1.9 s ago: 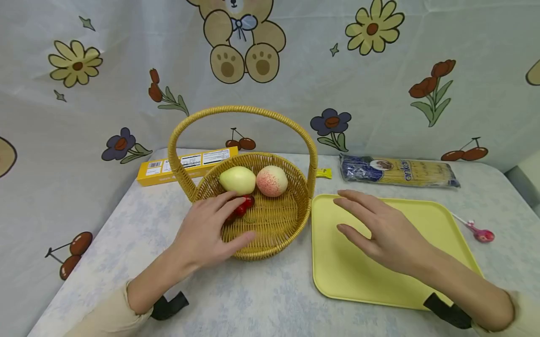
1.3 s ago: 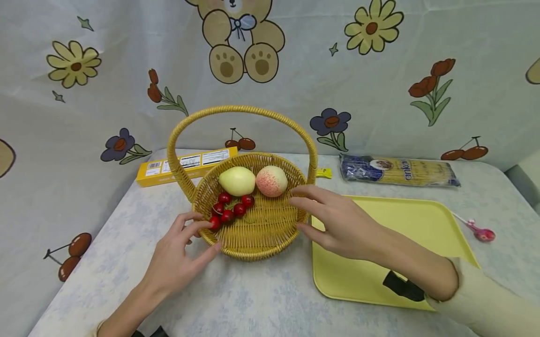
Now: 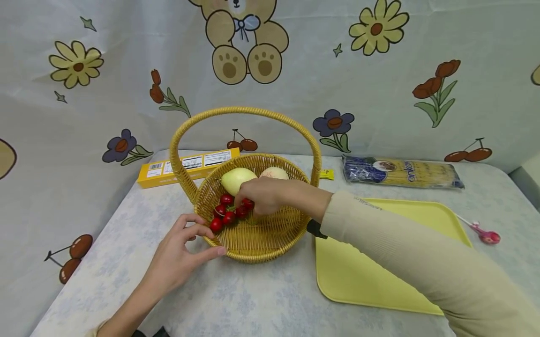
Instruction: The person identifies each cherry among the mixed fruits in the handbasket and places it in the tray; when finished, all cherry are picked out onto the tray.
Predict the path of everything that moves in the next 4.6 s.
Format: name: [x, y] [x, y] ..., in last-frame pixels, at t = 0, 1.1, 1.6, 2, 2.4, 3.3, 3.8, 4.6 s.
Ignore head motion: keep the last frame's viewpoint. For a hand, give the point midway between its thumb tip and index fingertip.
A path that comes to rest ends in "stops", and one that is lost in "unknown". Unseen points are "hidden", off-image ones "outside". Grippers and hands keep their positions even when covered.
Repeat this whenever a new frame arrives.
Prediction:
red cherry: [248, 203] [258, 217] [257, 214] [266, 212] [293, 220] [351, 229] [346, 229] [346, 229]
right hand: [250, 212] [262, 220] [259, 220] [264, 221] [292, 229] [350, 235] [349, 229] [263, 214]

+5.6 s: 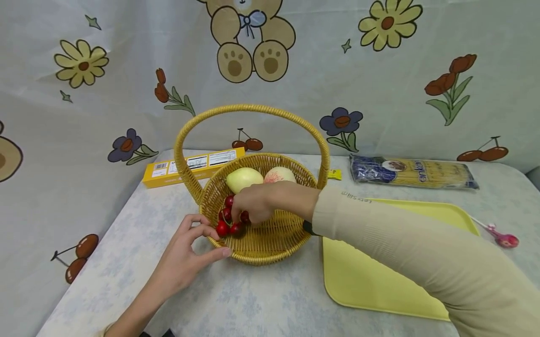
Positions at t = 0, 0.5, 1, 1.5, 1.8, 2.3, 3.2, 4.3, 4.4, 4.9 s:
red cherry: [246, 216] [248, 218] [255, 212] [269, 219] [286, 223] [350, 227] [373, 234] stops
right hand: [250, 225] [254, 226] [259, 225] [272, 226] [285, 233] [346, 237] [370, 239] [339, 239] [328, 237] [265, 228]

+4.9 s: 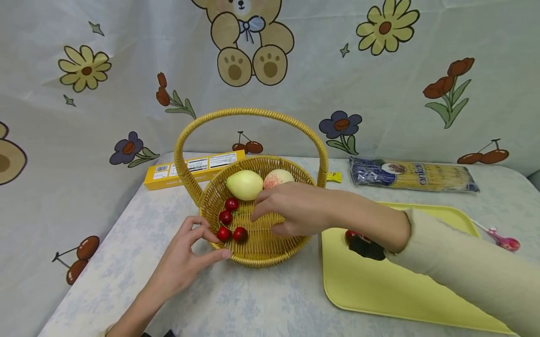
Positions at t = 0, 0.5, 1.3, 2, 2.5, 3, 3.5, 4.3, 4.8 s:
red cherry: [240, 235] [240, 235] [239, 235] [253, 223] [278, 218] [342, 219] [391, 236] [397, 239] [396, 243]
right hand: [264, 230] [243, 223] [244, 241] [256, 231] [275, 225] [339, 230] [383, 236] [394, 240] [381, 234]

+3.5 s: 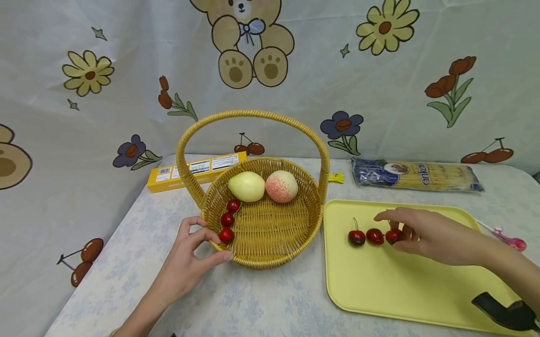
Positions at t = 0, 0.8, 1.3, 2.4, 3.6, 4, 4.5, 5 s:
red cherry: [226, 235] [226, 235] [226, 235] [226, 235] [231, 235] [241, 225] [260, 218] [304, 223]
right hand: [386, 236] [397, 240] [384, 234] [246, 227] [240, 242] [245, 232] [260, 227] [302, 228]

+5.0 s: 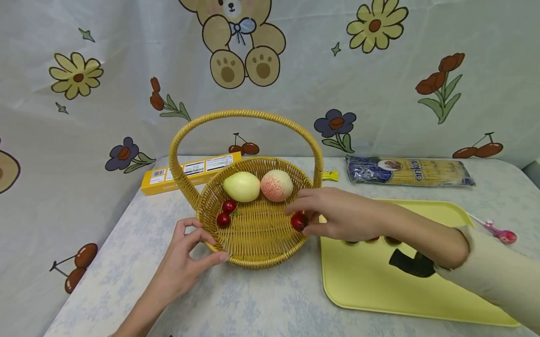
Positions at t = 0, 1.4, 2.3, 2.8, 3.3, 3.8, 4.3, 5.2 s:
red cherry: [299, 222] [417, 235] [416, 230] stops
red cherry: [223, 220] [223, 220] [223, 220] [223, 220] [223, 220] [223, 220] [224, 220] [238, 215]
right hand: [297, 227] [415, 241] [420, 238] [360, 237] [283, 221] [236, 218] [230, 227] [243, 225]

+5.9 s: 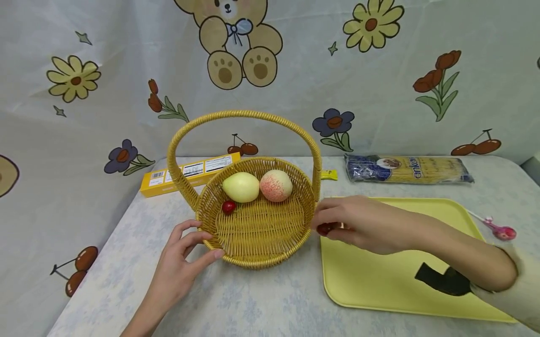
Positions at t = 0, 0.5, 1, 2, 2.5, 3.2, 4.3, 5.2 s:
red cherry: [325, 227] [403, 235] [414, 246] [411, 249] [410, 247] hidden hidden hidden
right hand: [323, 238] [398, 244] [412, 254] [411, 259] [404, 252] [331, 237] [239, 217] [243, 222]

